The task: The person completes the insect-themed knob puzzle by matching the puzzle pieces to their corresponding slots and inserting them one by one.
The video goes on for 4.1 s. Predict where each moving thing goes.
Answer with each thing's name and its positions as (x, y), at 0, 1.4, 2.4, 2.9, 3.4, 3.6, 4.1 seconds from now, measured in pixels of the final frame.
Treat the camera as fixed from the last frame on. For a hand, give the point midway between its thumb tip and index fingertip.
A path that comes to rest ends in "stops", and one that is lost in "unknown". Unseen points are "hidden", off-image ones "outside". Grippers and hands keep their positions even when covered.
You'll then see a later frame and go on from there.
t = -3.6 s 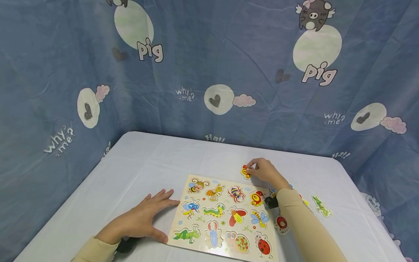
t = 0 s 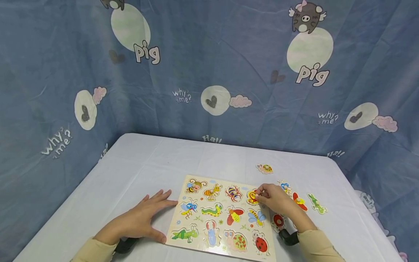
right hand: (250, 197) (258, 190) (279, 187) (278, 187) (278, 187) (277, 187) (277, 183)

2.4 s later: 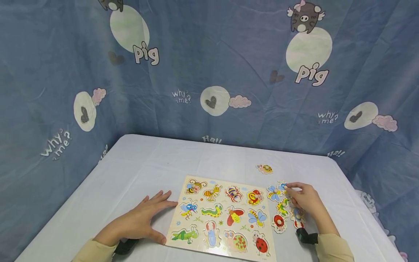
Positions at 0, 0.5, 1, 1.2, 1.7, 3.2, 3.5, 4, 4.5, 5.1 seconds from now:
blue mosquito puzzle piece: (283, 188) (283, 188) (283, 187) (284, 187) (282, 184) (246, 186) (238, 189) (224, 192) (210, 197) (197, 204)
right hand: (279, 187) (278, 187) (278, 187) (278, 187) (277, 183) (240, 185) (233, 187) (219, 192) (206, 196) (194, 201)

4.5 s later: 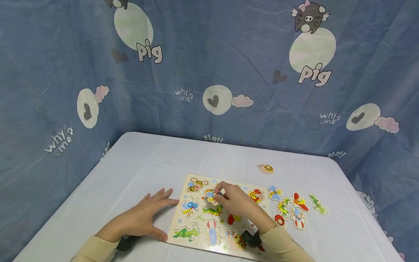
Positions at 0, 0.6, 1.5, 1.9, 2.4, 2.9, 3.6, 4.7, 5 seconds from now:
blue mosquito puzzle piece: (212, 196) (199, 202) (190, 207) stops
right hand: (208, 195) (195, 199) (186, 204) (185, 206) (184, 207) (184, 207) (184, 206) (224, 191) (239, 189)

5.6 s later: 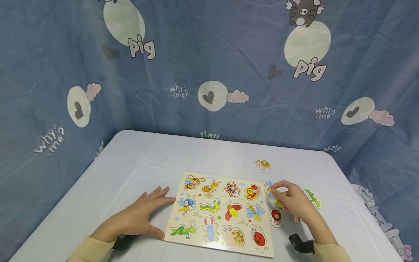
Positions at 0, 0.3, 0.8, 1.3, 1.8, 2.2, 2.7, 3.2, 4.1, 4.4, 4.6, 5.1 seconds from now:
green caterpillar puzzle piece: (279, 203) (279, 203) (279, 203) (279, 202) (280, 200) (280, 197) (276, 194) (265, 193) (233, 199) (220, 203) (214, 205) (209, 207)
right hand: (263, 190) (269, 195) (275, 199) (274, 202) (274, 202) (275, 199) (272, 197) (260, 197) (229, 201) (217, 204) (211, 206) (205, 207)

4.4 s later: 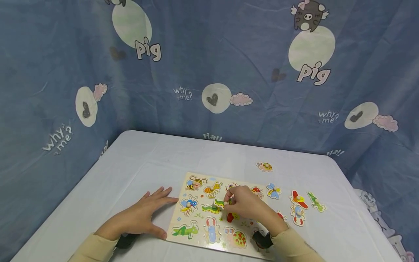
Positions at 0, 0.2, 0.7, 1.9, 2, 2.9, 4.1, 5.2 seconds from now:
green caterpillar puzzle piece: (222, 205) (216, 206) (211, 208) stops
right hand: (219, 205) (213, 207) (207, 208) (206, 209) (206, 209) (224, 191) (280, 194) (290, 198)

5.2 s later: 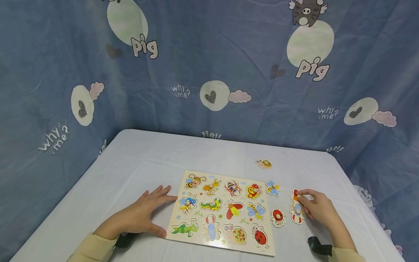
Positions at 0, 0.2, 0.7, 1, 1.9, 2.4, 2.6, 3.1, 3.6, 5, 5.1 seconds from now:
red-winged firefly puzzle piece: (297, 196) (297, 196) (299, 198) (301, 199) (298, 200) (299, 199) (297, 198) (288, 197) (278, 198) (247, 206) (245, 207)
right hand: (290, 195) (290, 196) (292, 197) (295, 197) (293, 197) (294, 196) (292, 195) (282, 195) (271, 196) (241, 203) (239, 203)

